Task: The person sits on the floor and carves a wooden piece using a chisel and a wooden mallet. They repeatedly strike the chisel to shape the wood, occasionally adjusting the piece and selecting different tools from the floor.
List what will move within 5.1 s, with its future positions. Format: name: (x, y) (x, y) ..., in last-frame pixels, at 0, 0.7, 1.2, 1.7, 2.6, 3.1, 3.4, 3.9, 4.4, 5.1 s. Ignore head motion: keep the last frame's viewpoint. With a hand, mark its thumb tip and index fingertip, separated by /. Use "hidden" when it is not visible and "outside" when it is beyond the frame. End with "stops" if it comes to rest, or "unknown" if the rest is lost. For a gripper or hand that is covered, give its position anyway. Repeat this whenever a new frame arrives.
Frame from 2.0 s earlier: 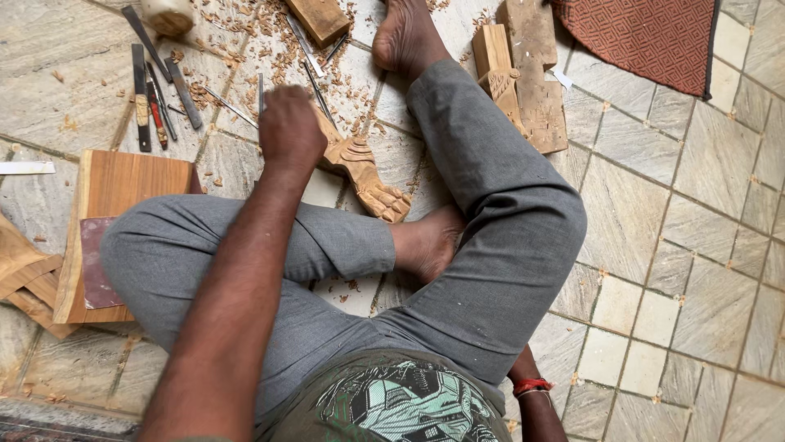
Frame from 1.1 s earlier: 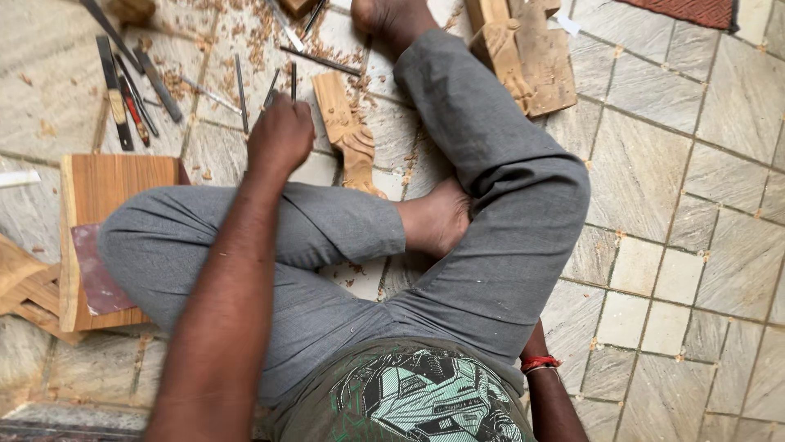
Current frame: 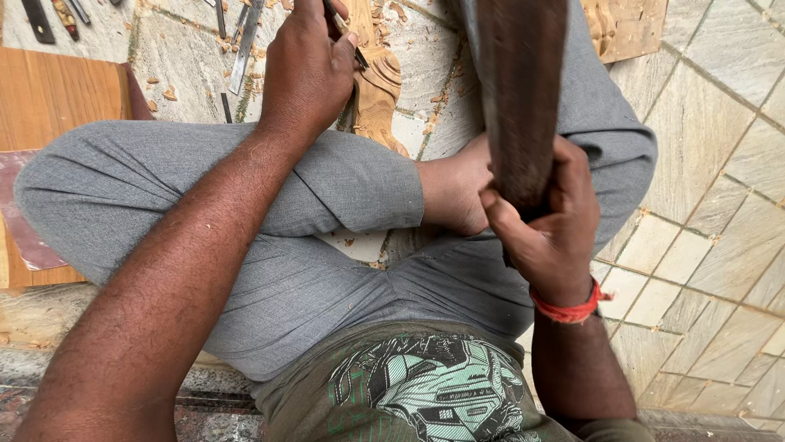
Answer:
dark wooden mallet: (521, 92) (440, 20) (452, 32) (490, 49) (481, 83) (460, 76) (447, 81) (424, 87) (487, 93) (411, 62)
thin chisel with tape wrap: (343, 31) (349, 27) (365, 48) (370, 60) (365, 67) (366, 67) (370, 68) (357, 60) (343, 51) (353, 51)
left hand: (347, 33)/(335, 12) (358, 41)/(341, 18) (362, 45)/(349, 39) (370, 54)/(361, 49) (365, 61)/(350, 57) (369, 58)/(360, 50) (367, 56)/(367, 46) (359, 67)/(361, 52) (345, 55)/(329, 48) (360, 63)/(340, 62)
right hand: (485, 191)/(527, 143) (457, 47)/(448, 2) (471, 51)/(472, 21) (480, 70)/(489, 38) (461, 123)/(507, 48) (468, 123)/(494, 48) (458, 136)/(495, 56) (458, 165)/(492, 102) (467, 156)/(525, 94) (447, 108)/(442, 41)

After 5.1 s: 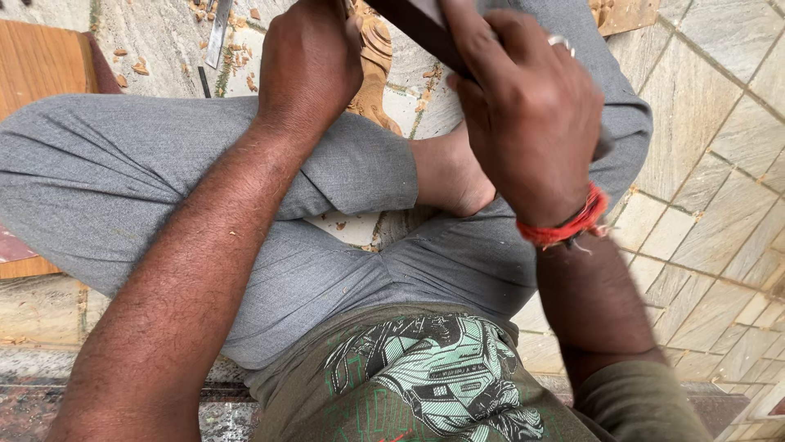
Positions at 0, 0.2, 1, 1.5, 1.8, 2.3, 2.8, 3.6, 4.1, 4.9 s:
dark wooden mallet: (423, 27) (454, 22) (458, 38) (450, 56) (447, 57) (496, 72) (467, 69) (464, 35) (455, 50) (467, 77)
thin chisel with tape wrap: (348, 12) (352, 11) (369, 23) (359, 15) (354, 10) (343, 2) (350, 14) (364, 16) (375, 22) (352, 8)
left hand: (358, 26)/(335, 24) (357, 28)/(335, 23) (348, 37)/(349, 17) (348, 34)/outside (357, 34)/outside (347, 17)/(329, 11) (358, 26)/(341, 23) (370, 30)/(349, 19) (371, 38)/(360, 17) (358, 23)/(348, 2)
right hand: (458, 81)/(461, 2) (473, 55)/outside (473, 85)/(492, 4) (466, 120)/(506, 47) (462, 136)/(498, 74) (471, 141)/(538, 80) (455, 135)/(511, 68) (472, 79)/(479, 0) (476, 111)/(501, 25) (462, 157)/(520, 100)

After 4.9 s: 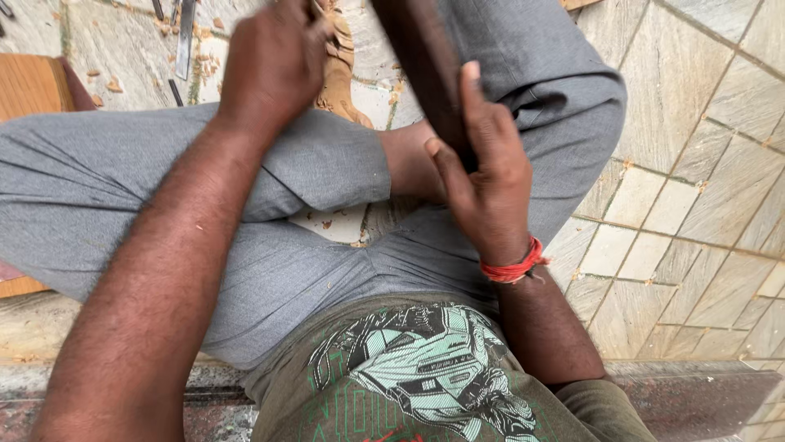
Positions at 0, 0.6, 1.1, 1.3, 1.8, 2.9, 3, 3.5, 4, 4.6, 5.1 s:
dark wooden mallet: (423, 61) (408, 66) (370, 36) (374, 30) (409, 51) (645, 102) (692, 146) (573, 221) stops
thin chisel with tape wrap: (316, 12) (316, 23) hidden hidden hidden outside outside outside outside stops
left hand: (324, 27)/(312, 7) (342, 34)/(315, 28) (338, 34)/(319, 25) (341, 34)/(323, 17) (340, 35)/(332, 15) (270, 15)/outside (232, 7)/outside (208, 32)/(196, 19) (206, 11)/(181, 2) outside outside
right hand: (433, 143)/(474, 77) (417, 131)/(452, 62) (411, 91)/(394, 15) (411, 87)/(400, 2) (414, 115)/(443, 27) (577, 169)/(628, 119) (616, 180)/(650, 158) (553, 221)/(558, 220) (542, 218)/(563, 231) stops

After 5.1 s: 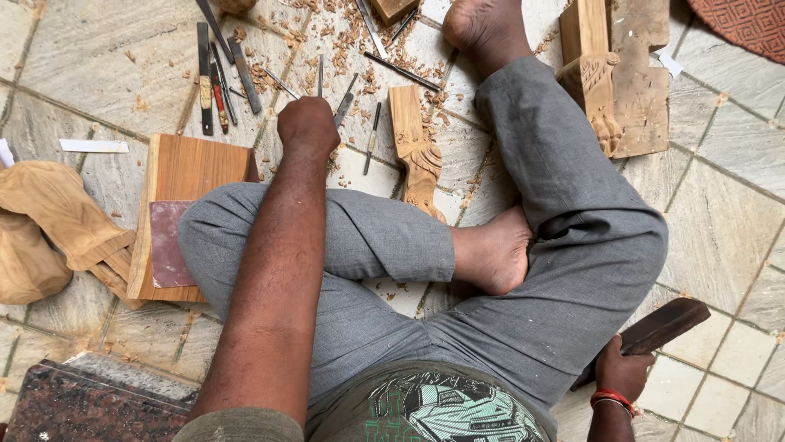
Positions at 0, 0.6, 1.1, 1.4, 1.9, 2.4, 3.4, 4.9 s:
dark wooden mallet: (648, 338) (642, 335) (636, 339) (638, 338) (641, 335) (635, 343) (634, 338) (472, 161)
flat dark steel chisel: (370, 27) (370, 27) (370, 27) (370, 27) (370, 27) (370, 27) (354, 80) (403, 132)
left hand: (327, 136)/(315, 127) (275, 88)/(274, 82) (208, 90)/(208, 85) (231, 60)/(228, 59) (384, 153)/(370, 129) (367, 73)/(358, 76) (380, 109)/(358, 91) (409, 151)/(402, 129)
right hand: (615, 334)/(641, 354) (612, 333)/(642, 359) (606, 329)/(637, 354) (607, 330)/(639, 355) (610, 331)/(638, 355) (606, 336)/(632, 359) (602, 339)/(615, 341) (487, 214)/(492, 168)

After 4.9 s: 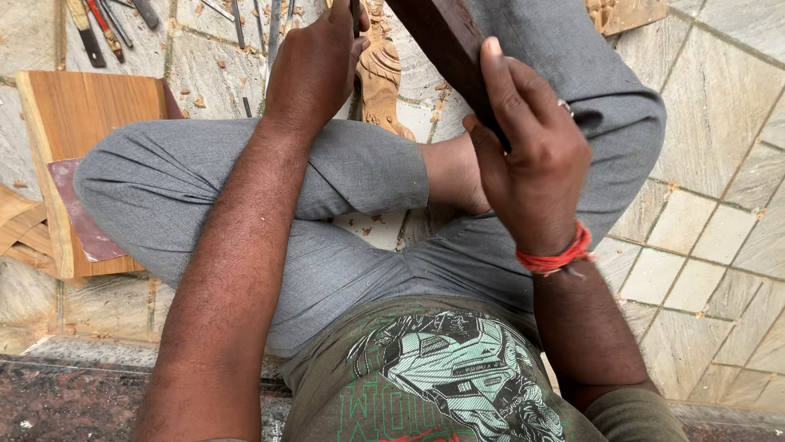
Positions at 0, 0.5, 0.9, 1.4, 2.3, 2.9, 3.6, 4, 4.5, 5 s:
dark wooden mallet: (448, 49) (421, 49) (439, 59) (442, 73) (434, 67) (420, 66) (410, 66) (397, 49) (354, 58) (456, 66)
flat dark steel chisel: (356, 17) (356, 25) (346, 22) (340, 30) (340, 32) (339, 28) (347, 41) (343, 36) (323, 33) (302, 31)
left hand: (365, 43)/(352, 11) (359, 50)/(349, 22) (358, 51)/(350, 34) (353, 42)/(342, 24) (351, 46)/(339, 22) (353, 47)/(329, 17) (356, 46)/(328, 11) (356, 44)/(331, 23) (341, 60)/(332, 77) (329, 34)/(323, 34)
right hand: (469, 121)/(475, 56) (472, 133)/(478, 66) (474, 142)/(492, 73) (468, 149)/(492, 89) (456, 137)/(473, 79) (451, 141)/(467, 81) (452, 137)/(459, 77) (455, 123)/(436, 60) (432, 123)/(410, 70) (473, 136)/(501, 71)

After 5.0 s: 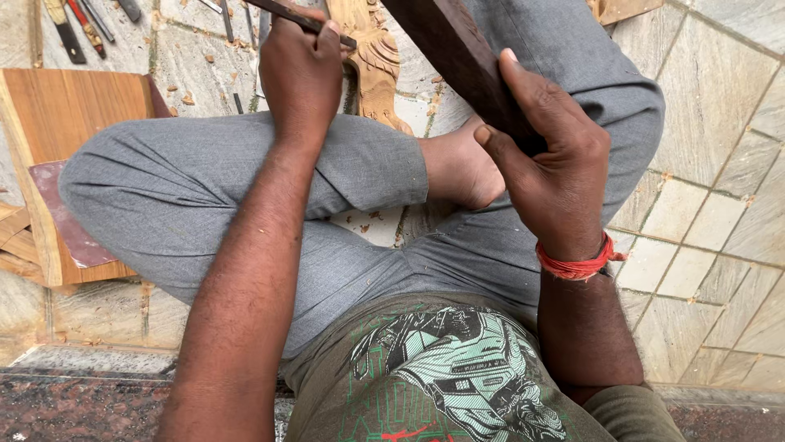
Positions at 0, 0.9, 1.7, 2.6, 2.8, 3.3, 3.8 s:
small carved wooden leg: (373, 59) (373, 48) (401, 74) stops
dark wooden mallet: (460, 59) (709, 130) (743, 124) (746, 109) (741, 110) (735, 51) outside
thin chisel with tape wrap: hidden (300, 32) (300, 32) outside outside (343, 12) (348, 12)
left hand: (324, 23)/(318, 24) (369, 70)/(331, 93) (346, 95)/(331, 88) outside outside (360, 30)/(349, 7) (360, 28)/(346, 5)
right hand: (475, 131)/(506, 66) (645, 188)/(654, 180) (661, 182)/(667, 180) (659, 168)/(667, 162) (653, 169)/(662, 161) (646, 151)/(657, 142) (512, 94)/outside

